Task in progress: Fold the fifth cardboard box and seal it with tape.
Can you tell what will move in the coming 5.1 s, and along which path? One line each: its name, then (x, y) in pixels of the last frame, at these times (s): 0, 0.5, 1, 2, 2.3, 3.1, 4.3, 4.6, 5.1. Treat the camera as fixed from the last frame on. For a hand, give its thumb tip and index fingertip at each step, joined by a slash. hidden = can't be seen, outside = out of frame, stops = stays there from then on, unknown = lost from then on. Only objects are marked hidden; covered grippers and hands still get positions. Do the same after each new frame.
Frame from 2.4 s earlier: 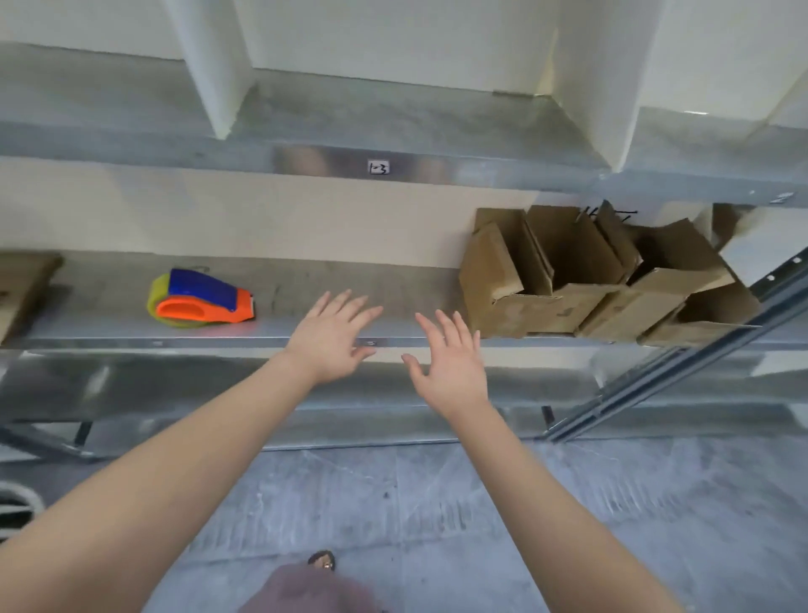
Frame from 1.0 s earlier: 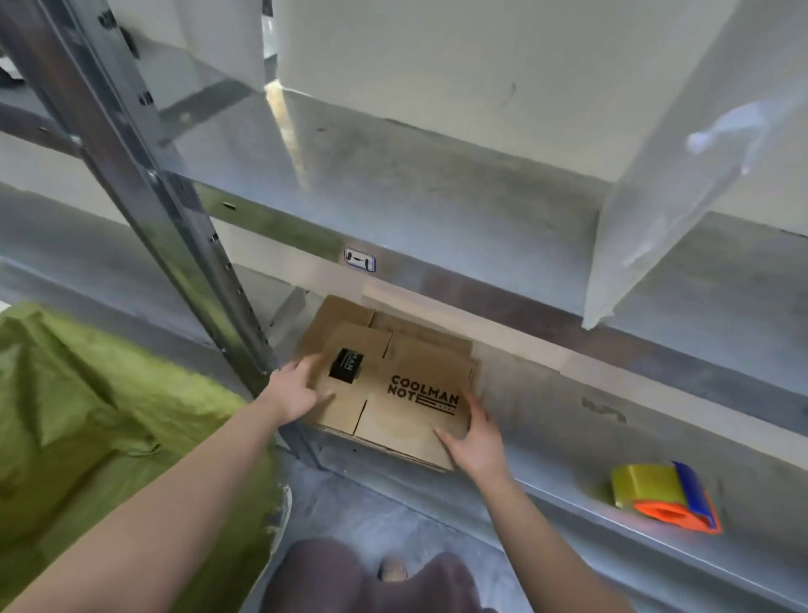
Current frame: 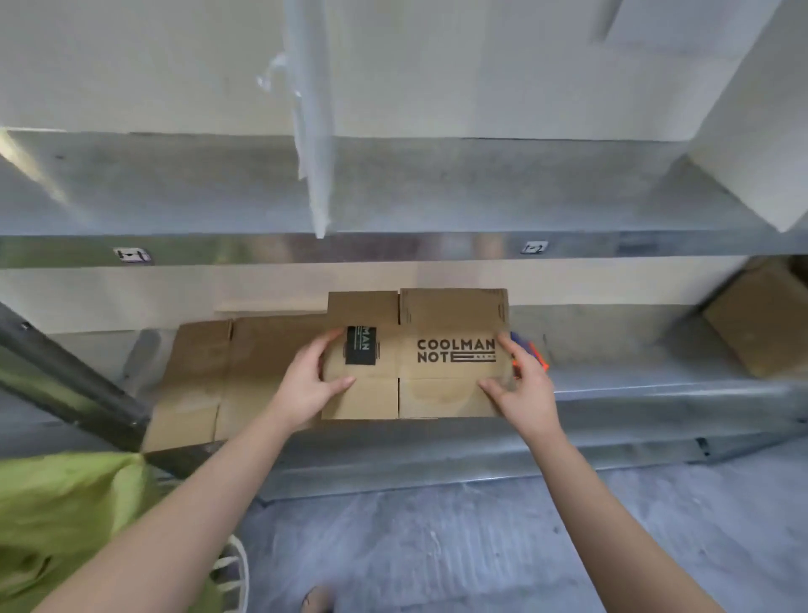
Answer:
brown COOLMAN NOTE cardboard box: (417, 354) (637, 361) (706, 325) (693, 327) (689, 333) (662, 349) (671, 343) (649, 339) (643, 342)
left hand: (354, 379)/(340, 329) (565, 381)/(534, 323) (673, 340)/(624, 297) (659, 338)/(619, 289) (659, 339)/(639, 304) (641, 358)/(622, 325) (648, 344)/(627, 311) (631, 338)/(612, 309) (629, 328)/(611, 299)
right hand: (479, 384)/(497, 337) (657, 394)/(681, 346) (699, 362)/(728, 319) (699, 337)/(703, 300) (697, 335)/(684, 298) (681, 349)/(670, 324) (703, 334)/(702, 308) (680, 327)/(674, 304) (681, 327)/(670, 303)

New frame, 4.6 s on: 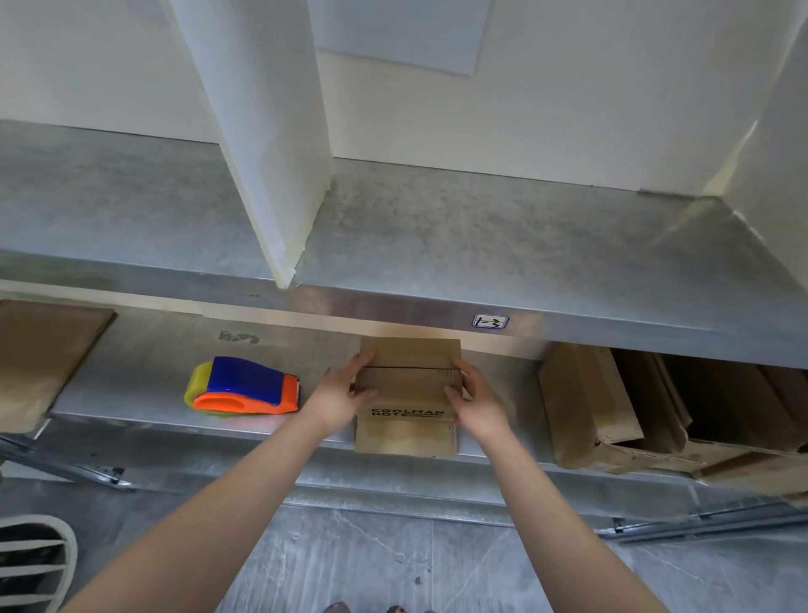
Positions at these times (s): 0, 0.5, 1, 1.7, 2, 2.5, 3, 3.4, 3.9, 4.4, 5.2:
blue and orange tape dispenser: (242, 387) (242, 387) (242, 387) (241, 386) (235, 390) (199, 363) (271, 357) (314, 352) (322, 355) (315, 349) (346, 357)
left hand: (375, 390)/(373, 351) (379, 377)/(378, 340) (279, 397)/(284, 360) (232, 402)/(253, 364) (225, 404)/(249, 369) (168, 367)/(209, 336) (243, 367)/(271, 325) (303, 375)/(313, 323) (309, 376)/(321, 323) (303, 364)/(317, 324) (335, 368)/(357, 334)
right hand: (445, 386)/(452, 357) (451, 386)/(453, 354) (341, 386)/(347, 355) (291, 417)/(311, 383) (298, 407)/(315, 384) (301, 382)/(304, 379) (354, 380)/(351, 377) (474, 379)/(469, 384) (470, 371)/(469, 374) (455, 361)/(453, 370) (473, 380)/(465, 392)

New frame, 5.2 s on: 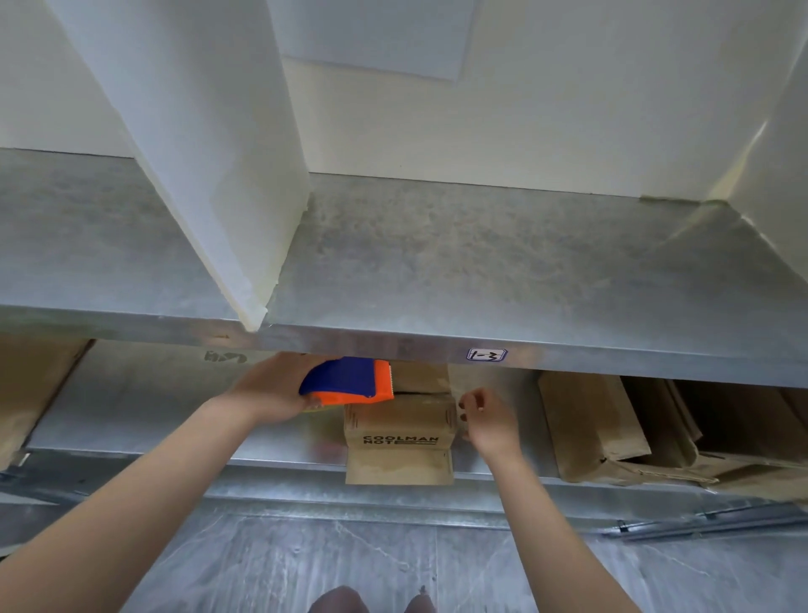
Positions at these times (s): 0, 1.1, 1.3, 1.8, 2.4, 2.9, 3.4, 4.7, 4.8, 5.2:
brown COOLMAN NOTE cardboard box: (401, 422) (401, 421) (400, 422) (398, 417) (397, 417) (398, 417) (403, 421) (410, 421) (411, 421) (408, 404)
blue and orange tape dispenser: (336, 380) (339, 382) (335, 382) (255, 391) (282, 401) (280, 403) stops
left hand: (324, 392)/(346, 354) (329, 392)/(347, 369) (323, 397)/(344, 362) (245, 412)/(267, 360) (287, 409)/(298, 365) (283, 404)/(303, 368) (326, 411)/(329, 361) (405, 466)/(396, 417) (404, 468)/(395, 418) (394, 450)/(392, 394)
right hand: (470, 395)/(463, 408) (418, 414)/(446, 373) (419, 416)/(446, 375) (422, 413)/(445, 373) (417, 412)/(443, 373) (418, 412)/(444, 372) (427, 416)/(447, 373) (408, 454)/(419, 409) (409, 456)/(418, 412) (407, 433)/(424, 400)

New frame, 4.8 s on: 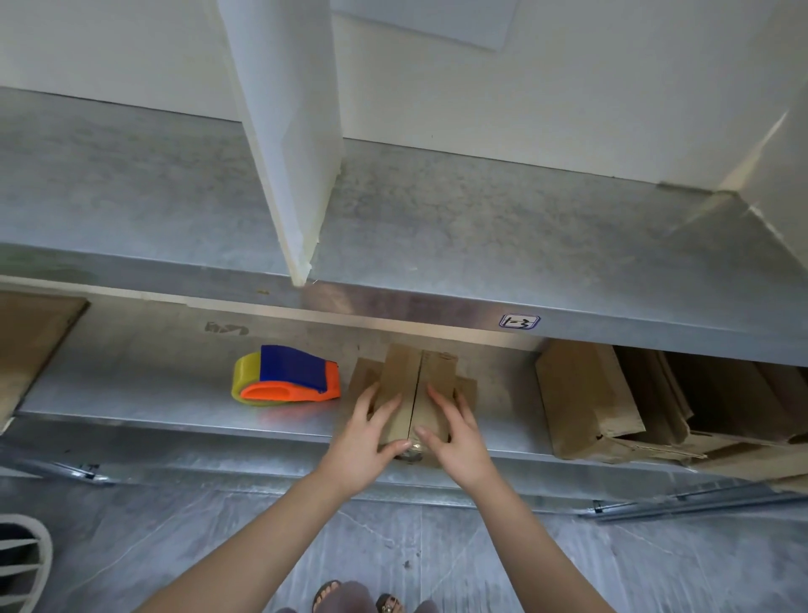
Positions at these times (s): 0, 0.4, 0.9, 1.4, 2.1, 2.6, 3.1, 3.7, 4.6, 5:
brown COOLMAN NOTE cardboard box: (415, 397) (413, 380) (413, 381) (413, 381) (413, 381) (413, 381) (413, 381) (413, 381) (407, 370) (404, 368)
blue and orange tape dispenser: (285, 375) (285, 375) (285, 375) (278, 378) (250, 393) (287, 359) (351, 407) (301, 410) (311, 390) (284, 388)
left hand: (411, 440)/(402, 392) (401, 423)/(399, 369) (297, 393)/(296, 344) (287, 388)/(306, 358) (247, 407)/(268, 367) (259, 362)/(298, 327) (328, 424)/(351, 375) (279, 424)/(306, 379) (295, 403)/(316, 363) (265, 401)/(291, 364)
right hand: (415, 428)/(424, 387) (418, 404)/(430, 376) (347, 397)/(351, 359) (313, 397)/(326, 367) (333, 399)/(341, 372) (379, 359)/(368, 364) (485, 408)/(482, 422) (473, 425)/(470, 436) (436, 395)/(446, 369) (420, 393)/(430, 362)

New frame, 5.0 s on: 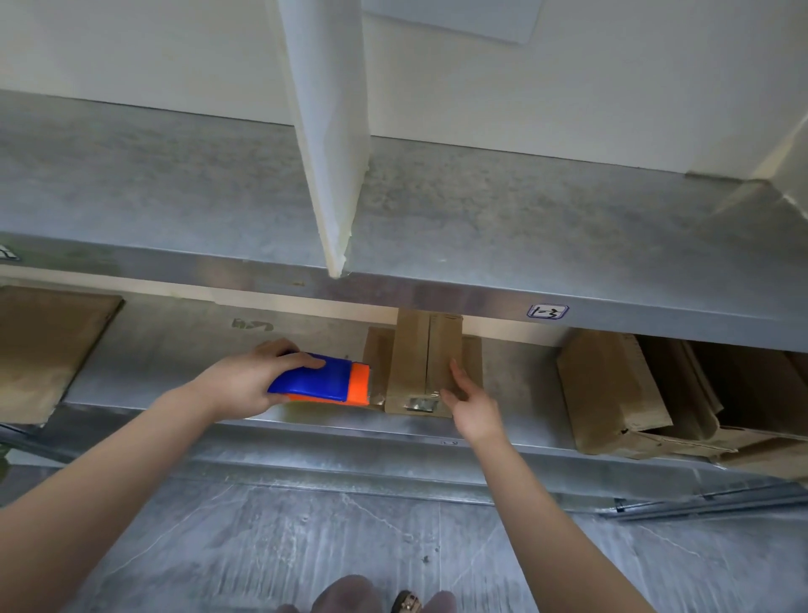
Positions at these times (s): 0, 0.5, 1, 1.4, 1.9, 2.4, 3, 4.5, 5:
blue and orange tape dispenser: (312, 380) (288, 382) (339, 394) (340, 403) (321, 386) (290, 375) (283, 371) stops
left hand: (293, 393)/(317, 358) (272, 391)/(299, 358) (337, 396)/(357, 367) (338, 398)/(353, 375) (319, 392)/(337, 363) (292, 385)/(306, 342) (408, 404)/(414, 365) (382, 398)/(402, 370) (391, 393)/(392, 352)
right hand: (443, 386)/(451, 356) (442, 386)/(451, 354) (441, 386)/(450, 353) (443, 385)/(451, 354) (442, 386)/(450, 354) (441, 385)/(449, 352) (441, 401)/(448, 368) (451, 404)/(449, 373) (438, 397)/(448, 376)

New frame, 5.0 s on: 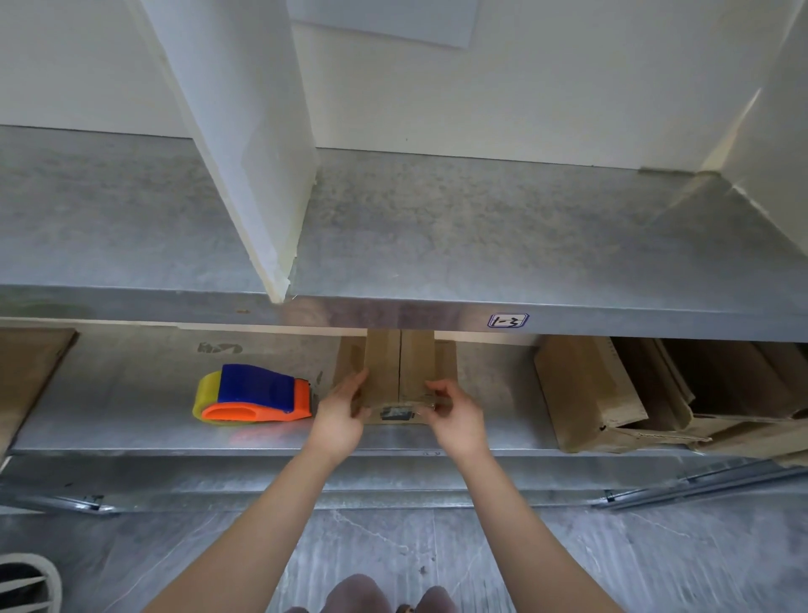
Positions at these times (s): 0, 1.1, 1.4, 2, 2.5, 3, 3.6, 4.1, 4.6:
brown COOLMAN NOTE cardboard box: (399, 377) (419, 408) (416, 412) (414, 407) (417, 397) (397, 392) stops
left hand: (368, 409)/(366, 366) (390, 403)/(385, 352) (384, 424)/(363, 389) (374, 417)/(363, 355) (400, 444)/(380, 408) (389, 437)/(381, 388) (255, 463)/(255, 421) (226, 423)/(233, 374) (237, 422)/(250, 377)
right hand: (416, 409)/(425, 387) (441, 426)/(477, 413) (440, 444)/(470, 405) (446, 408)/(489, 389) (431, 434)/(441, 401) (409, 434)/(421, 393) (319, 455)/(312, 420) (294, 431)/(307, 394) (300, 432)/(318, 404)

